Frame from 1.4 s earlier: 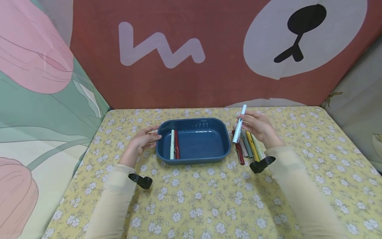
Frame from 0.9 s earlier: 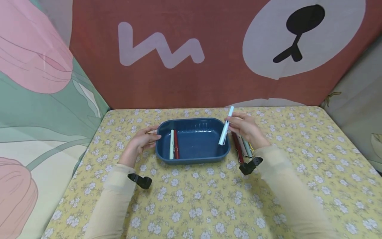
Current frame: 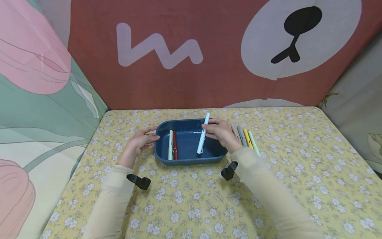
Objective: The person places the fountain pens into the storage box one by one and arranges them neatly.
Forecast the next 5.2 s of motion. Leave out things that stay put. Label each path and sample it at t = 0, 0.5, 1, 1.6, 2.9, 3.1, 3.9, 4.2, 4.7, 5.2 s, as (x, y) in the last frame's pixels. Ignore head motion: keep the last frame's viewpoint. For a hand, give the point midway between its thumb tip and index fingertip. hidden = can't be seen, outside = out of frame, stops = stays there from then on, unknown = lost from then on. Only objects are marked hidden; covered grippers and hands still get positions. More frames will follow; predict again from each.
light blue fountain pen: (204, 133) (197, 137) (192, 139) (188, 141) (184, 142) (184, 143) (182, 143) stops
right hand: (206, 123) (199, 127) (193, 131) (188, 135) (185, 138) (184, 138) (182, 140) stops

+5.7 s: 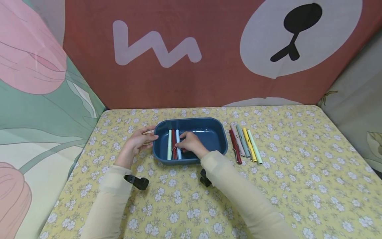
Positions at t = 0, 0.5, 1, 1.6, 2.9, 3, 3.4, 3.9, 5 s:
right hand: (179, 142) (180, 140) (182, 132) (185, 128) (235, 116) (239, 118) (248, 124) (252, 129) (254, 136)

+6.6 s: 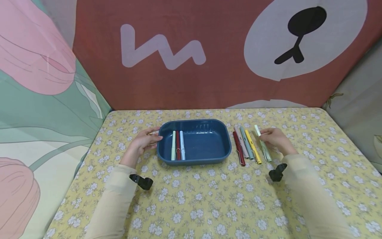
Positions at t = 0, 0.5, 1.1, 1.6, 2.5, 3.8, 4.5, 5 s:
pale green fountain pen: (263, 143) (261, 134) (248, 127) (234, 125) (213, 129) (196, 139) (192, 141) (190, 143)
right hand: (261, 135) (262, 124) (250, 118) (238, 116) (216, 119) (199, 129) (194, 133) (191, 136)

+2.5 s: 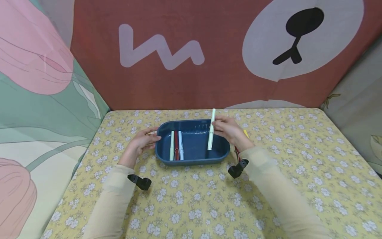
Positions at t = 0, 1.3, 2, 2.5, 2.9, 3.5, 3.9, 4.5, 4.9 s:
pale green fountain pen: (212, 129) (195, 139) (190, 142) (188, 143) (187, 143) (186, 144) stops
right hand: (215, 119) (197, 129) (192, 133) (190, 136) (188, 137) (187, 140) (185, 144) (186, 143) (187, 139)

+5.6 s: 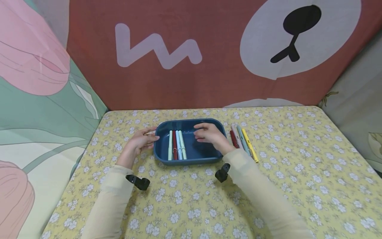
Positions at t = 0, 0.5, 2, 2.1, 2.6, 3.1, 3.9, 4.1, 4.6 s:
right hand: (196, 130) (215, 121) (250, 131) (250, 131) (250, 133) (249, 136) (247, 138) (248, 138) (249, 135)

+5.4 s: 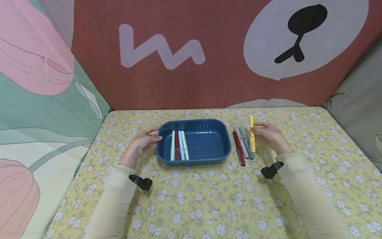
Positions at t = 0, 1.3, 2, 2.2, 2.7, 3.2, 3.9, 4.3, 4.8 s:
yellow fountain pen: (252, 134) (227, 126) (213, 129) (210, 130) (201, 136) (196, 141) (192, 142) stops
right hand: (254, 125) (230, 117) (216, 119) (212, 121) (204, 127) (198, 132) (192, 136) (190, 137) (190, 139)

